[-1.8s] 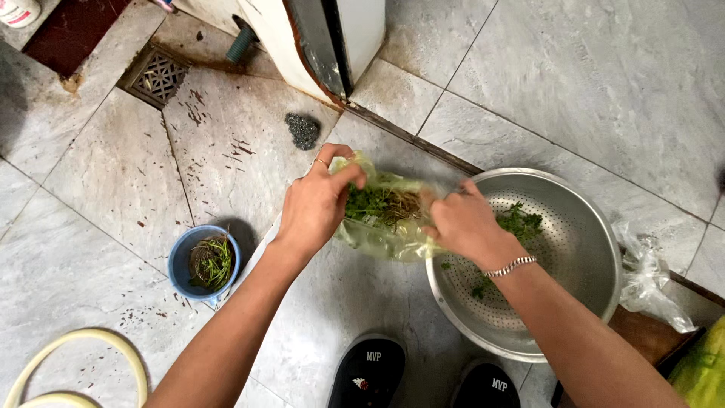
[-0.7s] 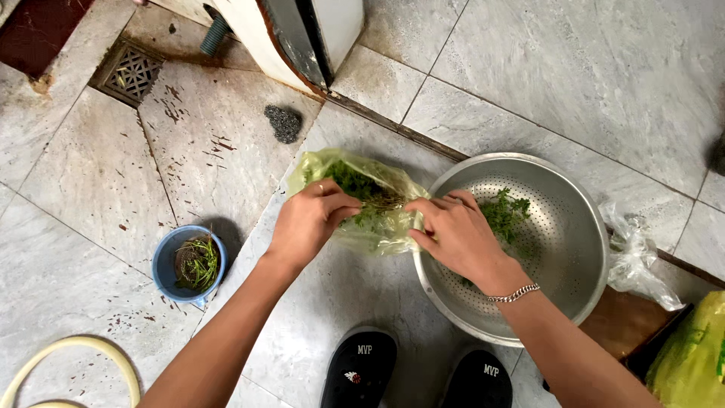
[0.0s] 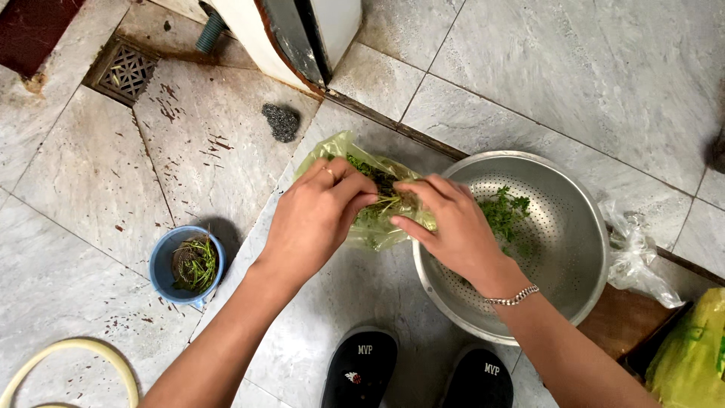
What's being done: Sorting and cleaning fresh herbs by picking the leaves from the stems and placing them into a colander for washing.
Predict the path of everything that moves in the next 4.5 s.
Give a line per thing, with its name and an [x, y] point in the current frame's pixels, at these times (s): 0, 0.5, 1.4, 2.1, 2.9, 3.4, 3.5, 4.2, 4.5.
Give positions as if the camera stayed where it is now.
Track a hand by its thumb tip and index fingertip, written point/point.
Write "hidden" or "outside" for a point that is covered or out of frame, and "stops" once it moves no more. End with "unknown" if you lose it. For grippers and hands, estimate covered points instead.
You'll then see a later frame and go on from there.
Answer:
thin herb sprig with root: [387, 201] [510, 229] [618, 306] [592, 297] [648, 326] [617, 298] [614, 295] [597, 278] [593, 276]
left hand: [371, 196]/[368, 197] [498, 207]/[495, 205] [611, 263]/[607, 258] [564, 235]/[556, 245] [603, 274]/[603, 286] [595, 297]/[590, 297] [583, 289]/[578, 287] [529, 223]/[533, 233] [534, 225]/[542, 233]
right hand: [395, 218]/[399, 190] [514, 235]/[512, 241] [617, 309]/[609, 322] [634, 298]/[617, 315] [678, 306]/[652, 314] [632, 292]/[608, 291] [628, 291]/[607, 297] [618, 284]/[608, 291] [612, 278]/[601, 295]

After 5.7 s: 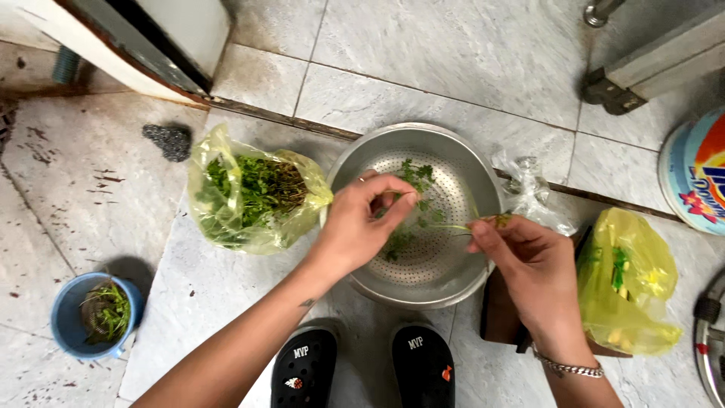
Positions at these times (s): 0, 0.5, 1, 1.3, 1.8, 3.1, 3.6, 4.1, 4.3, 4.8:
yellow-green plastic bag of herbs: [256, 193] [256, 193] [256, 193] [256, 193] [256, 193] [275, 199] [280, 193] [280, 191] [268, 186] [272, 180]
thin herb sprig with root: [462, 228] [432, 210] [242, 206] [106, 279] hidden hidden hidden hidden hidden hidden
long leafy herb sprig: hidden hidden hidden hidden hidden hidden [296, 193] [280, 180] [274, 177] [286, 172]
left hand: [412, 199]/[416, 201] [386, 208]/[391, 194] [337, 205]/[343, 201] [286, 200]/[289, 190] [330, 218]/[333, 196] [289, 252]/[271, 230] [284, 243]/[265, 227] [282, 239]/[267, 236] [293, 218]/[282, 203] [312, 216]/[312, 205]
right hand: [475, 228]/[471, 243] [450, 212]/[444, 213] [245, 225]/[243, 217] [105, 286]/[118, 281] [189, 206]/[205, 202] [310, 220]/[312, 222] [330, 185]/[319, 179] [313, 169]/[307, 169] [307, 164]/[300, 167] [326, 154]/[325, 162]

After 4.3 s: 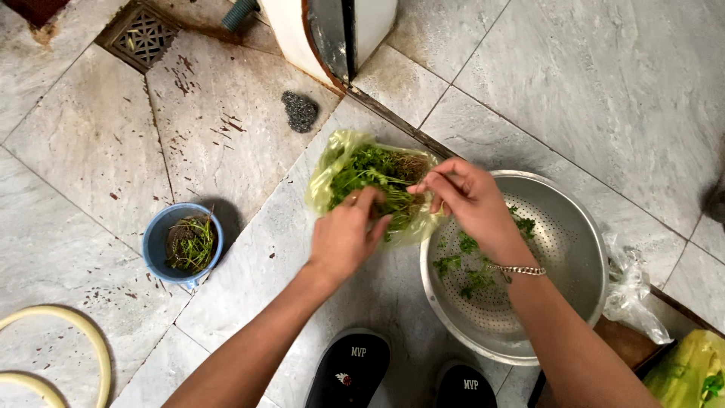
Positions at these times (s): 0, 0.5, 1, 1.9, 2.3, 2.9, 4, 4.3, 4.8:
yellow-green plastic bag of herbs: [374, 185] [372, 179] [369, 193] [441, 201] stops
long leafy herb sprig: [394, 181] [406, 181] [424, 137] [550, 261] [563, 293] [542, 279] [565, 277] [580, 280] [566, 293]
left hand: [387, 222]/[379, 205] [397, 226]/[398, 215] [354, 242]/[357, 229] [529, 245]/[524, 229] [548, 272]/[567, 279] [542, 296]/[557, 299] [514, 261]/[520, 254] [491, 220]/[497, 222] [543, 265]/[552, 255]
right hand: [430, 181]/[421, 181] [453, 179]/[448, 185] [518, 178]/[506, 183] [639, 333]/[622, 321] [617, 366]/[585, 358] [529, 339]/[504, 337] [582, 343]/[548, 355] [608, 351]/[578, 381] [591, 360]/[569, 396]

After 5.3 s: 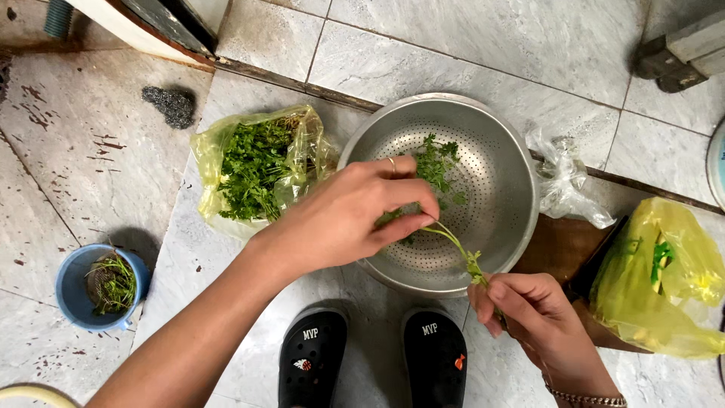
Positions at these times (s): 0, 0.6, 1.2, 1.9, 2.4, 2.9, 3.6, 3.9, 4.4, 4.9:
long leafy herb sprig: [447, 233] [447, 229] [455, 222] [544, 182] [499, 169] [507, 175] [511, 176] [507, 186] [506, 178] [493, 180]
left hand: [428, 230]/[431, 226] [353, 133]/[360, 143] [382, 151]/[411, 154] [393, 178]/[419, 162] [425, 201]/[446, 195] [426, 200]/[447, 192] [429, 210]/[448, 205] [428, 209]/[445, 205] [439, 229]/[452, 222] [438, 237]/[439, 233]
right hand: [491, 285]/[483, 325] [497, 284]/[489, 324] [499, 277]/[486, 318] [508, 248]/[486, 253] [469, 215]/[442, 216] [457, 239]/[461, 247] [449, 236]/[438, 238] [446, 239]/[438, 243] [451, 246]/[450, 244] [449, 242]/[455, 234]

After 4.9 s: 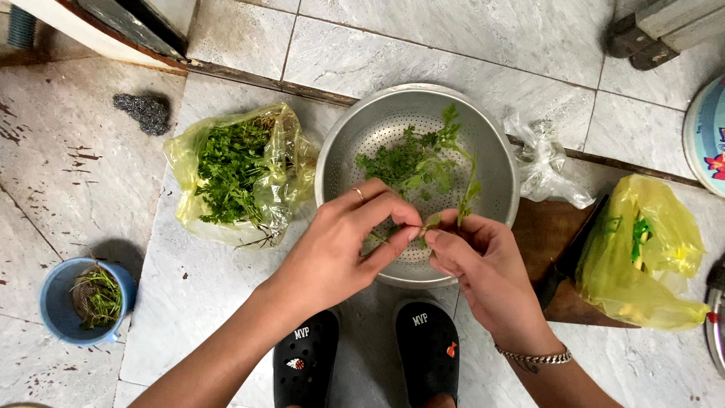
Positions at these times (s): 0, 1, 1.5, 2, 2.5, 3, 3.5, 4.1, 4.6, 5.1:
long leafy herb sprig: [467, 170] [452, 176] [456, 167] [446, 187] [442, 196] [464, 222] [492, 197] [451, 185] [196, 166] hidden
left hand: [414, 230]/[413, 226] [412, 228]/[412, 224] [356, 181]/[377, 175] [417, 183]/[425, 174] [410, 195]/[419, 190] [402, 185]/[411, 174] [415, 181]/[409, 173] [389, 263]/[397, 269] [426, 236]/[437, 240] [419, 248]/[426, 245]
right hand: [429, 234]/[435, 226] [423, 240]/[426, 238] [451, 224]/[463, 243] [453, 232]/[494, 253] [447, 236]/[488, 256] [431, 241]/[434, 242] [448, 212]/[447, 208] [415, 216]/[412, 211] [201, 193]/[212, 196] [127, 234]/[123, 225]

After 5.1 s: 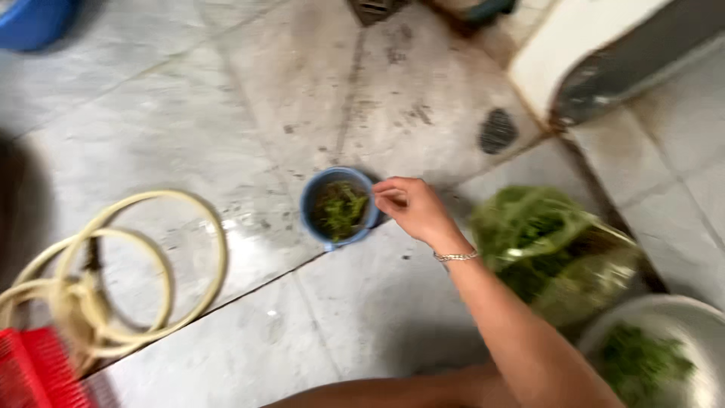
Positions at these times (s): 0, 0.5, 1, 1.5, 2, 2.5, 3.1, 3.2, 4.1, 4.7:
yellow-green plastic bag of herbs: [549, 252] [507, 238] [507, 240] [504, 237] [502, 235] [507, 243] [542, 252] stops
bushy herb sprig: hidden hidden hidden hidden hidden [516, 266] [682, 374] [715, 397] outside outside
left hand: outside [461, 258]/[481, 251] [445, 276]/[450, 270] [442, 278]/[442, 278] [446, 282]/[447, 284] [447, 282]/[449, 280] [601, 322]/[592, 325] [656, 357]/[646, 353] outside outside
right hand: [377, 202]/[373, 190] [550, 270]/[540, 261] [497, 308]/[499, 302] [464, 282]/[470, 283] [460, 282]/[466, 285] [536, 300]/[529, 293] outside outside outside outside

